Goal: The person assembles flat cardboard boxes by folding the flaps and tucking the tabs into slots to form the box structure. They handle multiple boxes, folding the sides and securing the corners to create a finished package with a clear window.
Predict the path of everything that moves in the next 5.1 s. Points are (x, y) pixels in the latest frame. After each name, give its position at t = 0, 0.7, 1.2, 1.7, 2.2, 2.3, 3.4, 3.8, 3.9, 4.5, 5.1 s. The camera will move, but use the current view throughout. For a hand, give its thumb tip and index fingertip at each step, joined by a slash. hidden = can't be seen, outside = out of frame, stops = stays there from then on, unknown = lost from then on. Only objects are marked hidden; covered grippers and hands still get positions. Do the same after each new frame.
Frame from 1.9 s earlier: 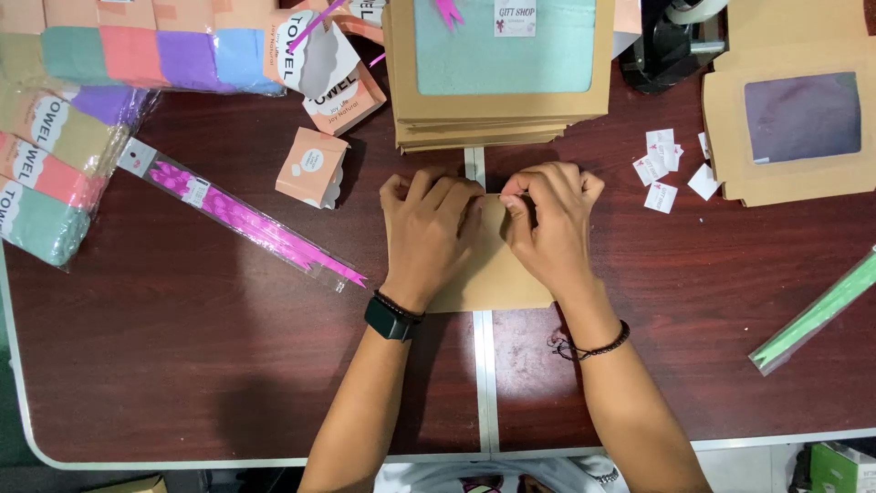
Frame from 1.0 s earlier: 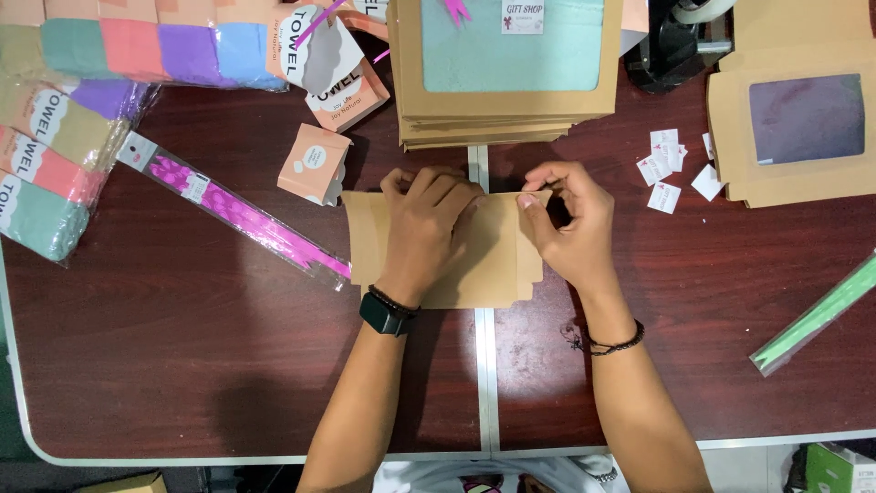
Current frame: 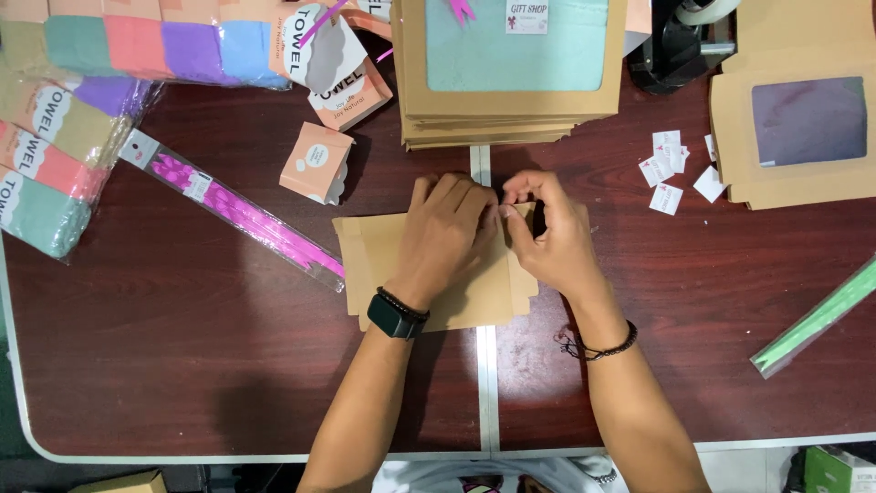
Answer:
flat brown cardboard box blank: (437, 268) (448, 268) (440, 256) (449, 253) (458, 255) (460, 256) (454, 254) (456, 254) stops
right hand: (510, 207)/(508, 188) (503, 201)/(506, 199) (508, 195)/(509, 199) (522, 189)/(521, 195) (510, 190)/(513, 195) (512, 190)/(514, 196) (512, 198)/(514, 199) (512, 197)/(515, 197) (512, 198)/(515, 198) (510, 189)/(510, 194) (518, 184)/(512, 196)

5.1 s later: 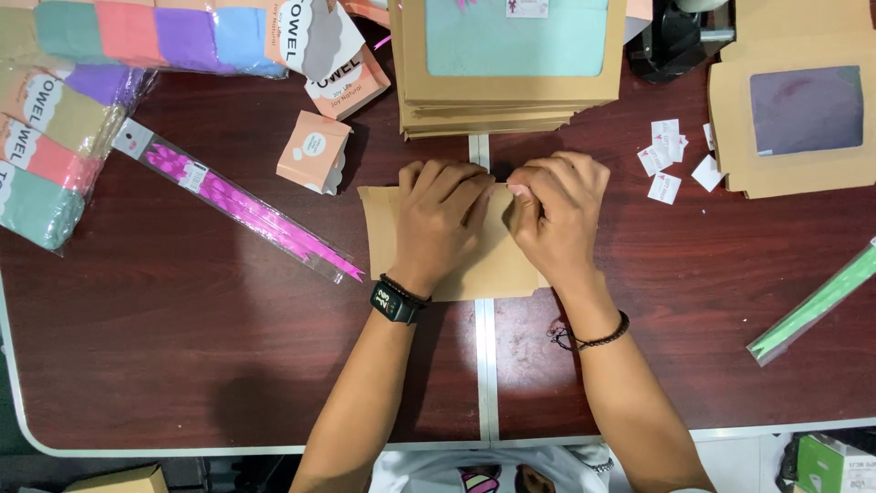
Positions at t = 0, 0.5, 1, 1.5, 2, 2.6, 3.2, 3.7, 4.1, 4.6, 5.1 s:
flat brown cardboard box blank: (461, 242) (465, 244) (471, 244) (478, 240) (484, 241) (495, 239) (490, 241) (503, 241) (513, 240) (522, 238) (522, 238)
left hand: (489, 181)/(493, 180) (492, 182)/(493, 182) (487, 181)/(483, 183) (484, 179)/(477, 181) (485, 182)/(480, 184) (487, 184)/(483, 184) (483, 184)/(480, 184) stops

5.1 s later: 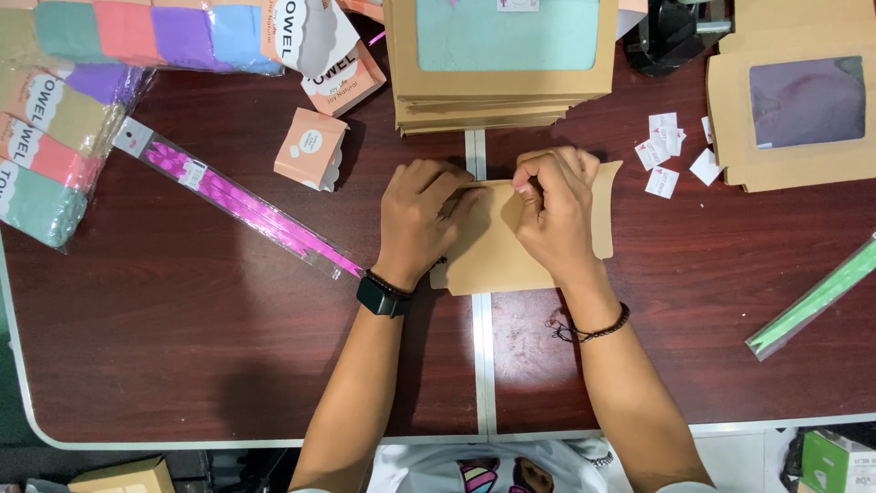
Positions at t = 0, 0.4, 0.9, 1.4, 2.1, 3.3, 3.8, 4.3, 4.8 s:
flat brown cardboard box blank: (519, 234) (517, 234) (520, 235) (519, 236) (523, 237) (530, 241) (535, 238) stops
left hand: (479, 186)/(472, 179) (477, 185)/(472, 178) (480, 186)/(471, 175) (479, 189)/(471, 179) (480, 192)/(476, 186) (487, 194)/(490, 189) stops
right hand: (521, 174)/(519, 185) (519, 174)/(515, 180) (522, 176)/(516, 188) (512, 178)/(520, 175) (506, 178)/(513, 182) (505, 182)/(507, 189) (518, 180)/(511, 191) (516, 179)/(516, 186) (507, 181)/(509, 185)

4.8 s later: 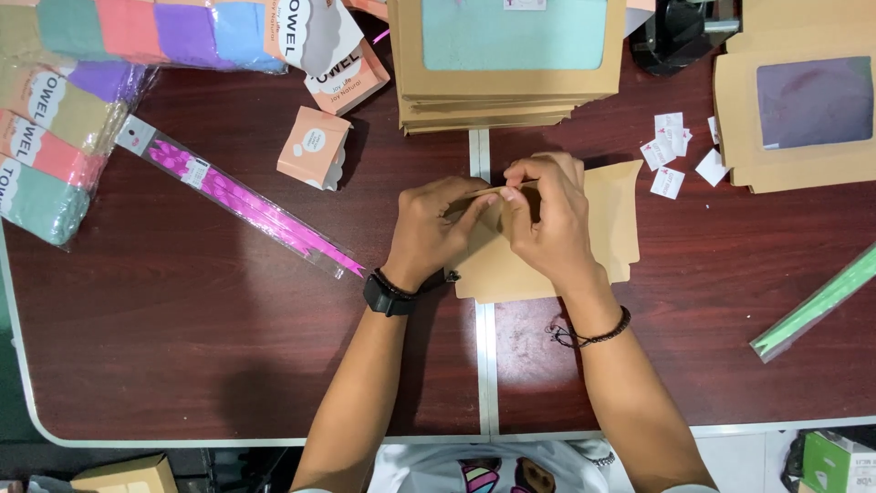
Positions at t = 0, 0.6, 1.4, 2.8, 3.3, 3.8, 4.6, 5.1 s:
left hand: (493, 195)/(496, 188) (496, 195)/(495, 182) (498, 193)/(500, 193) (491, 194)/(487, 174) (491, 197)/(485, 165) (491, 198)/(489, 166) (489, 195)/(492, 176) (477, 180)/(481, 178)
right hand: (512, 180)/(513, 185) (521, 179)/(523, 186) (507, 184)/(518, 182) (503, 184)/(513, 181) (501, 188)/(511, 182) (499, 192)/(515, 177) (496, 185)/(513, 170) (502, 174)/(506, 178)

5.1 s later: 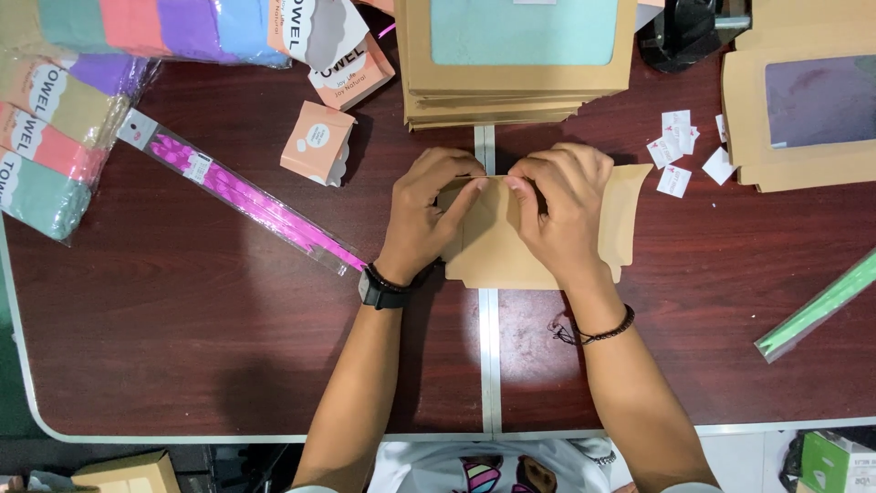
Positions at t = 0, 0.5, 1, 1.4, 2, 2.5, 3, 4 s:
flat brown cardboard box blank: (539, 230) (540, 232) (531, 232) (530, 233) (529, 234) (529, 234) (527, 235) (521, 233)
left hand: (481, 176)/(486, 175) (467, 180)/(469, 181) (463, 178)/(467, 180) (468, 179)/(471, 182) (460, 180)/(469, 180) (467, 179)/(474, 182) stops

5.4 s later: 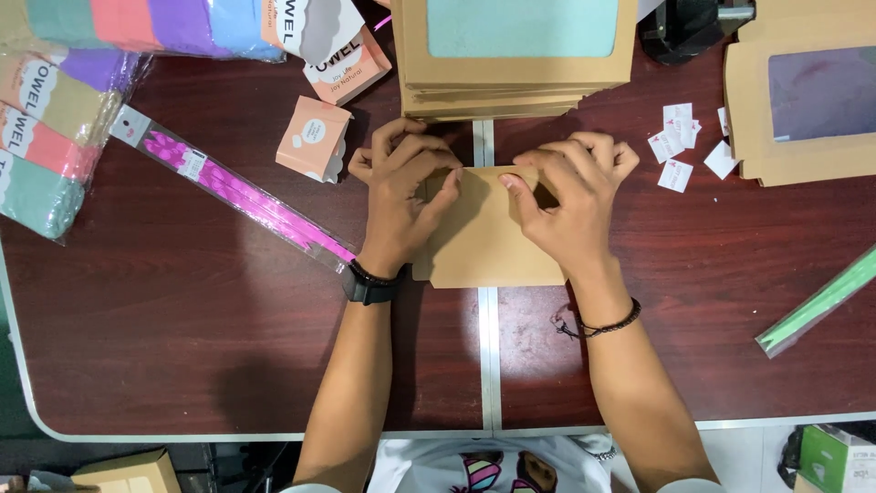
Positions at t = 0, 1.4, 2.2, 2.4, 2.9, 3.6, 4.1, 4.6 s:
flat brown cardboard box blank: (498, 226) (495, 230) (486, 228) (486, 229) (483, 230) (472, 229) stops
left hand: (458, 167)/(460, 169) (467, 172)/(470, 174) (469, 172)/(473, 173) stops

